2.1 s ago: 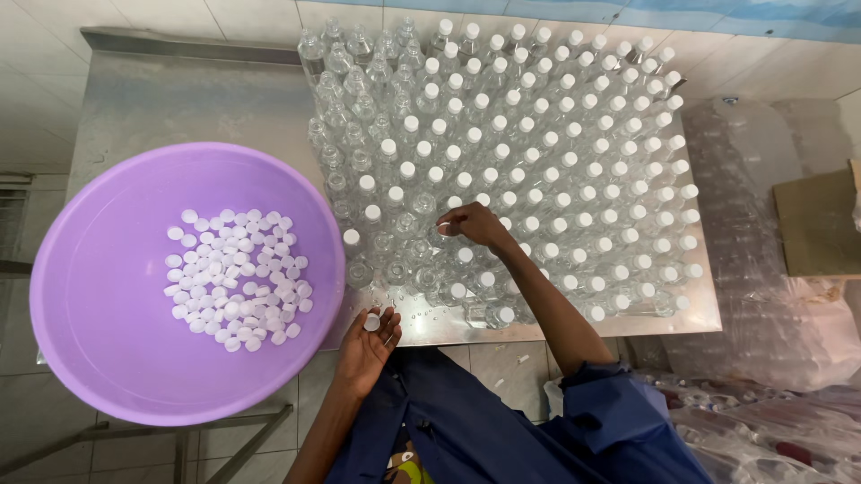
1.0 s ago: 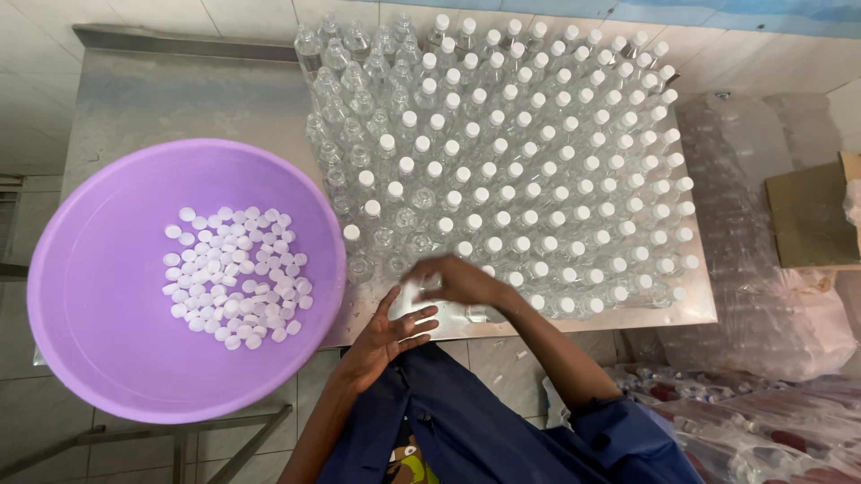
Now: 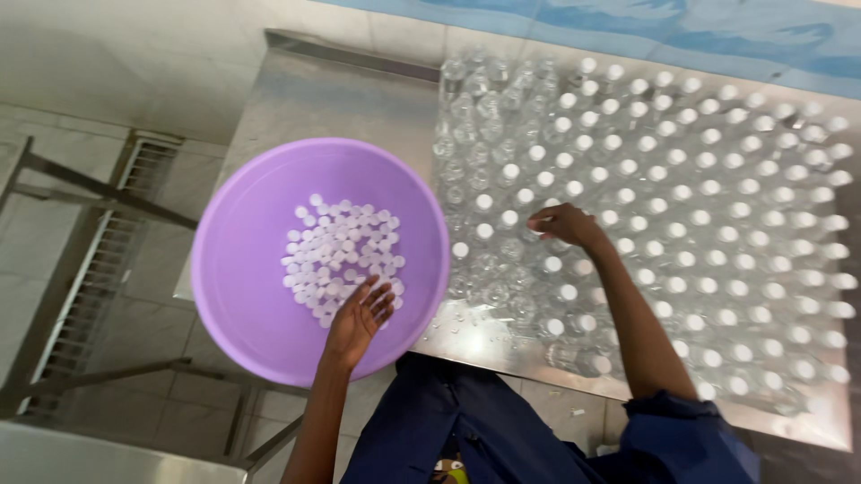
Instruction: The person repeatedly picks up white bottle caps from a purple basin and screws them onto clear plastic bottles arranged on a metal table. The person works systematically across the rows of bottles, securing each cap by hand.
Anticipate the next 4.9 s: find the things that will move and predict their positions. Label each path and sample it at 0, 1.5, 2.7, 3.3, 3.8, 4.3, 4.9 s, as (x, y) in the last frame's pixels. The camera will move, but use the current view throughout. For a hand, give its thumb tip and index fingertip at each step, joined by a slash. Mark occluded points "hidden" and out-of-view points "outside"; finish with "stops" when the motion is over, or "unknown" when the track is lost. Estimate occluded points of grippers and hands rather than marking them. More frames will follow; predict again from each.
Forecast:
handful of white caps: hidden hidden (315, 277) (318, 260) (319, 266) (325, 279) (345, 277)
white bottle cap: hidden hidden hidden hidden hidden (471, 271) (530, 304)
left hand: (366, 289)/(377, 276) (355, 260)/(347, 237) (306, 258)/(329, 262) (301, 256)/(323, 247) (309, 254)/(324, 246) (313, 265)/(327, 259) (335, 265)/(347, 259)
right hand: (530, 224)/(528, 221) (376, 293)/(374, 279) (329, 287)/(329, 267) (309, 282)/(291, 266) (300, 278)/(307, 256) (458, 282)/(464, 258) (518, 317)/(525, 298)

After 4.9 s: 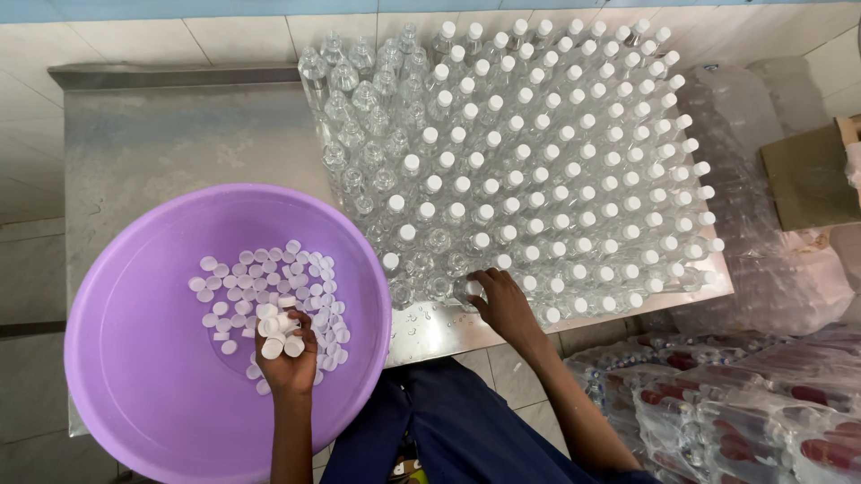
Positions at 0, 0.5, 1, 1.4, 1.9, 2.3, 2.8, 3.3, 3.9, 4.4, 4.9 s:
handful of white caps: (278, 331) (280, 337) (318, 328) (357, 340) (351, 338) (344, 335) (344, 334) (354, 334) (348, 347) stops
white bottle cap: hidden hidden hidden (353, 310) (449, 250) (460, 256) stops
white bottle cap: hidden hidden hidden hidden hidden hidden hidden hidden (364, 312) (447, 234) (442, 231)
left hand: (261, 322)/(273, 311) (261, 327)/(272, 317) (302, 317)/(311, 305) (344, 317)/(354, 311) (338, 313)/(351, 303) (330, 312)/(342, 302) (330, 314)/(342, 303) (339, 312)/(351, 302) (335, 323)/(347, 313) stops
right hand: (468, 301)/(467, 280) (467, 292)/(462, 284) (461, 288)/(459, 279) (353, 317)/(342, 307) (440, 261)/(436, 244) (454, 262)/(452, 252) (455, 259)/(452, 255) (418, 271)/(405, 251) (360, 318)/(350, 306) (442, 244)/(438, 227) (437, 236)/(433, 225)

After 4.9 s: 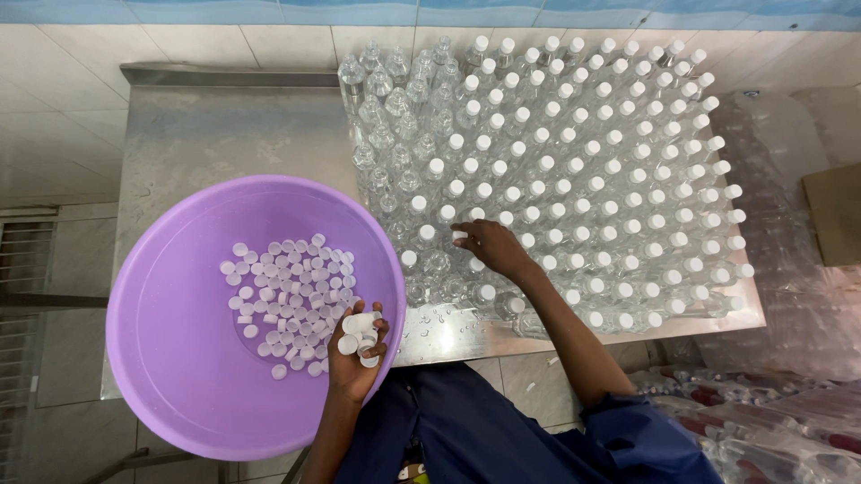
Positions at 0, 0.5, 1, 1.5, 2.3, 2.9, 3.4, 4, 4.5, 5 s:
white bottle cap: hidden hidden hidden hidden hidden hidden (389, 312) (437, 253) stops
right hand: (455, 240)/(452, 230) (455, 247)/(453, 233) (453, 245)/(452, 231) (451, 238)/(450, 230) (449, 238)/(448, 233) (401, 298)/(396, 279) (388, 326)/(382, 295) (445, 264)/(433, 252) (436, 270)/(432, 256) (443, 264)/(432, 258)

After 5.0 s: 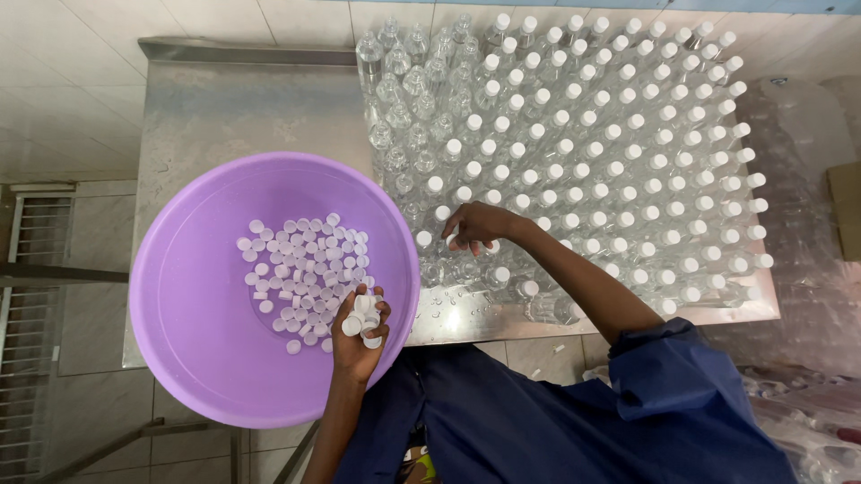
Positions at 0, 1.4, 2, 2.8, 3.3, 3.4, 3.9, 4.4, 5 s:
handful of white caps: (363, 320) (380, 334) (374, 334) (377, 328) (385, 329) (387, 333) (388, 337) (386, 352) (410, 375)
white bottle cap: hidden (427, 285) (467, 267) stops
left hand: (353, 297)/(364, 288) (375, 311)/(384, 299) (366, 312)/(375, 304) (369, 305)/(378, 299) (379, 306)/(389, 297) (383, 305)/(395, 298) (386, 309)/(402, 293) (386, 325)/(405, 310) (416, 349)/(433, 335)
right hand: (457, 248)/(445, 242) (427, 298)/(418, 273) (464, 282)/(463, 263) (461, 284)/(458, 267) (418, 309)/(414, 290) (401, 325)/(395, 300) (437, 301)/(423, 280) (433, 284)/(428, 267) (429, 284)/(422, 267)

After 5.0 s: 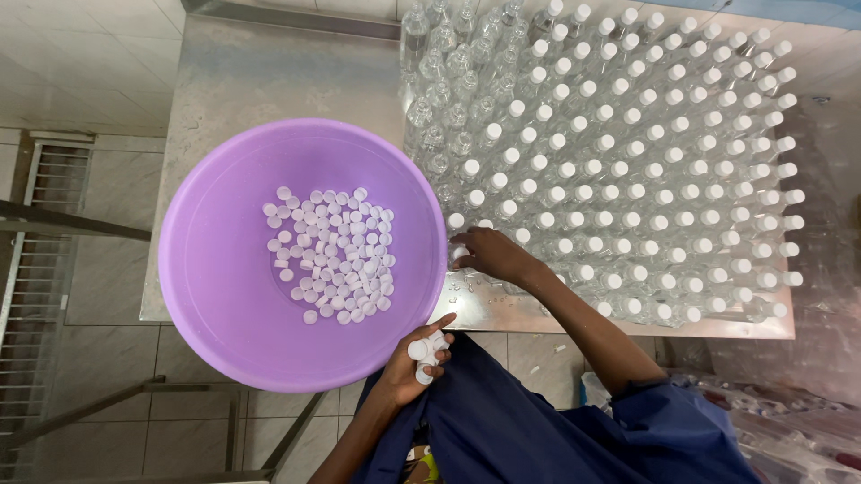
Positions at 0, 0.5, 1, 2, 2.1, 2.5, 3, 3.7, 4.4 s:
purple plastic basin: (303, 255) (286, 239) (261, 214) stops
handful of white caps: (428, 354) (403, 343) (371, 331) (398, 294) (389, 287) (313, 268) (308, 268) (326, 265) (339, 256)
left hand: (436, 329)/(454, 317) (406, 319)/(424, 306) (372, 306)/(391, 291) (400, 253)/(412, 248) (390, 248)/(403, 244) (321, 236)/(335, 231) (315, 240)/(326, 236) (330, 237)/(342, 231) (344, 229)/(355, 226)
right hand: (454, 266)/(448, 248) (455, 264)/(450, 251) (455, 265)/(450, 253) (401, 290)/(394, 263) (387, 283)/(382, 256) (439, 217)/(439, 190) (453, 207)/(447, 188) (437, 203)/(436, 197) (441, 202)/(439, 196)

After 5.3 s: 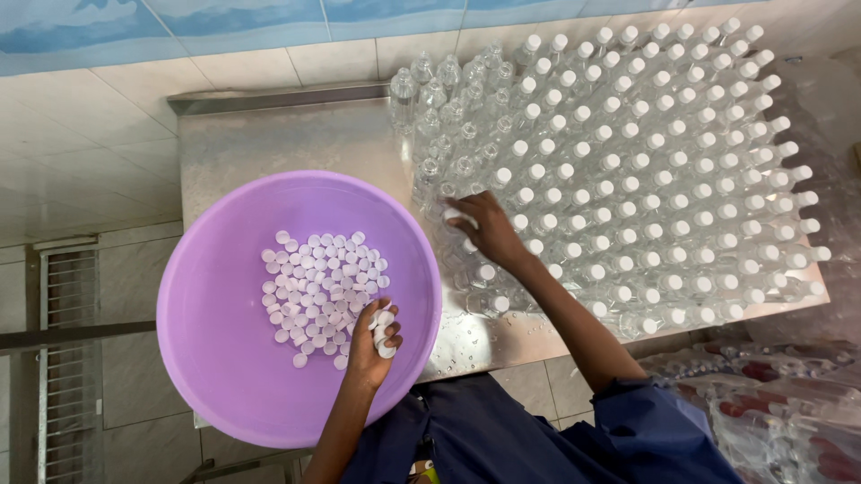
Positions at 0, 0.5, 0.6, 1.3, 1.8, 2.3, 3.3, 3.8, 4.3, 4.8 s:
handful of white caps: (383, 332) (359, 342) (360, 339) (366, 331) (390, 321) (409, 327) (382, 337) (384, 337) (384, 329) (394, 330)
white bottle cap: hidden hidden hidden hidden hidden (400, 282) (479, 184) stops
left hand: (378, 303)/(387, 300) (346, 315)/(359, 312) (347, 313)/(360, 310) (359, 306)/(368, 304) (372, 287)/(398, 289) (374, 285)/(418, 298) (383, 313)/(391, 305) (382, 312)/(390, 305) (381, 301)/(394, 291) (372, 294)/(407, 304)
right hand: (446, 224)/(442, 204) (461, 223)/(455, 208) (460, 221)/(455, 208) (455, 214)/(452, 212) (449, 229)/(448, 212) (404, 296)/(394, 274) (469, 197)/(471, 185) (472, 189)/(468, 188) (471, 192)/(470, 186) (390, 315)/(387, 299)

